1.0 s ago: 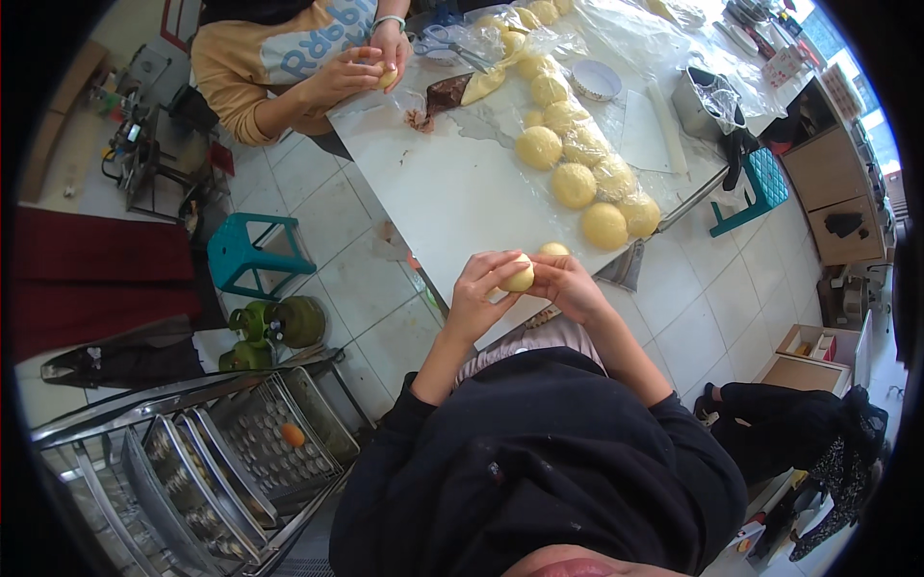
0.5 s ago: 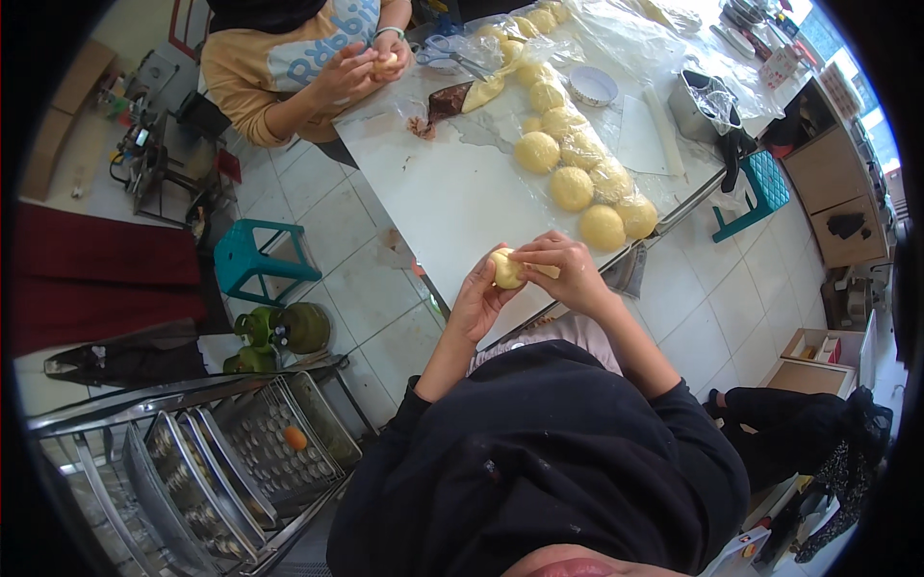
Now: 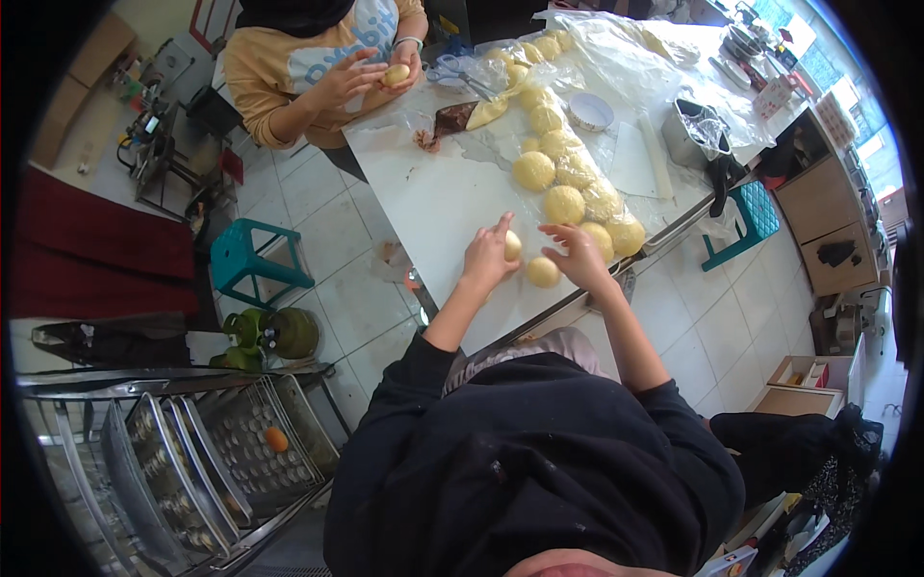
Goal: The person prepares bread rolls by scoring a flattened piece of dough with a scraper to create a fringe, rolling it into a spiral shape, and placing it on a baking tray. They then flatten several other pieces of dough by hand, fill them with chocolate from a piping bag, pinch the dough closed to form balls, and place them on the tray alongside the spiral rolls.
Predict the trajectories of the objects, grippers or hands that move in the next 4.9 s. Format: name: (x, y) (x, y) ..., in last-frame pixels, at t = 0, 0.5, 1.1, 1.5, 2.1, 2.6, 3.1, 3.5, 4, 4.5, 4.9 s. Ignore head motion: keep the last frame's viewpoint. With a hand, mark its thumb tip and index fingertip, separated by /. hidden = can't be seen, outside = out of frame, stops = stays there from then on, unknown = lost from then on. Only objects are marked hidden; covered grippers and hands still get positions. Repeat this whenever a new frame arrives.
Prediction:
smooth yellow dough ball: (510, 245) (477, 287) (477, 287) (477, 287) (477, 287) (477, 287) (477, 287) (477, 287) (477, 287) (525, 265) (579, 217)
smooth yellow dough ball: (543, 271) (543, 271) (543, 271) (543, 271) (543, 271) (543, 271) (600, 334) (553, 268) (542, 304) stops
small yellow dough ball: (530, 146) (526, 211) (635, 308) (611, 312) (601, 273) (598, 281) stops
metal baking tray: hidden hidden (548, 309) (574, 346) (575, 344) (576, 339) (580, 337) stops
left hand: (520, 258)/(512, 216) (420, 359)/(414, 353) (530, 332)/(527, 328) (581, 421)/(580, 409) (588, 425)/(589, 414) (605, 412)/(594, 413) (594, 424)/(596, 414) stops
right hand: (546, 249)/(543, 223) (528, 218)/(517, 205) (642, 305)/(621, 302) (611, 318)/(601, 299) (602, 280)/(591, 266) (568, 265)/(535, 256) (618, 324)/(580, 313) (553, 282)/(546, 256) (565, 327)/(547, 310) (538, 279)/(517, 257) (580, 226)/(572, 208)

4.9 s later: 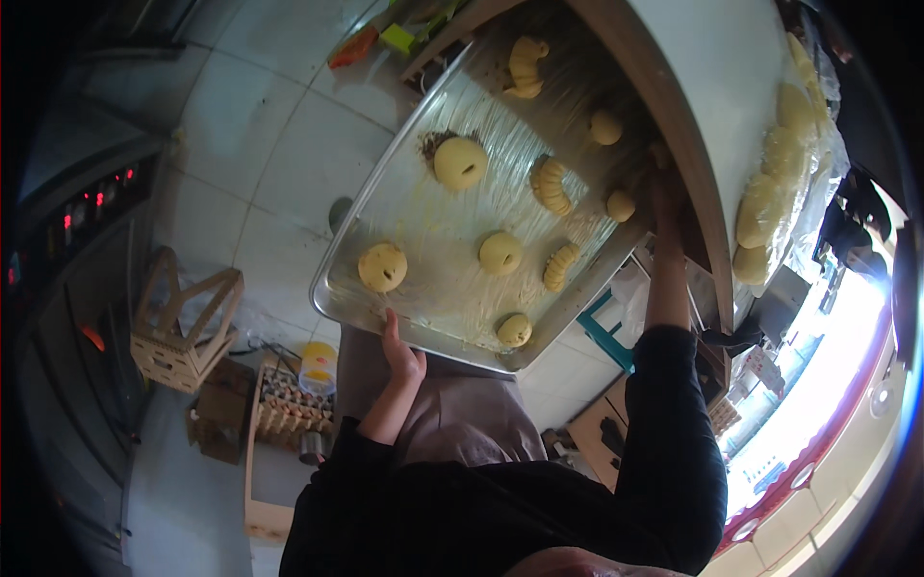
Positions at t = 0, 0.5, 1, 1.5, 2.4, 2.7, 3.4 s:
smooth yellow dough ball: outside outside outside (766, 212) (560, 15) stops
ridged spiral dough roll: (524, 66) (524, 66) (524, 66) (524, 66) (514, 72) stops
right hand: (646, 157)/(665, 142) (593, 133)/(604, 105) unknown

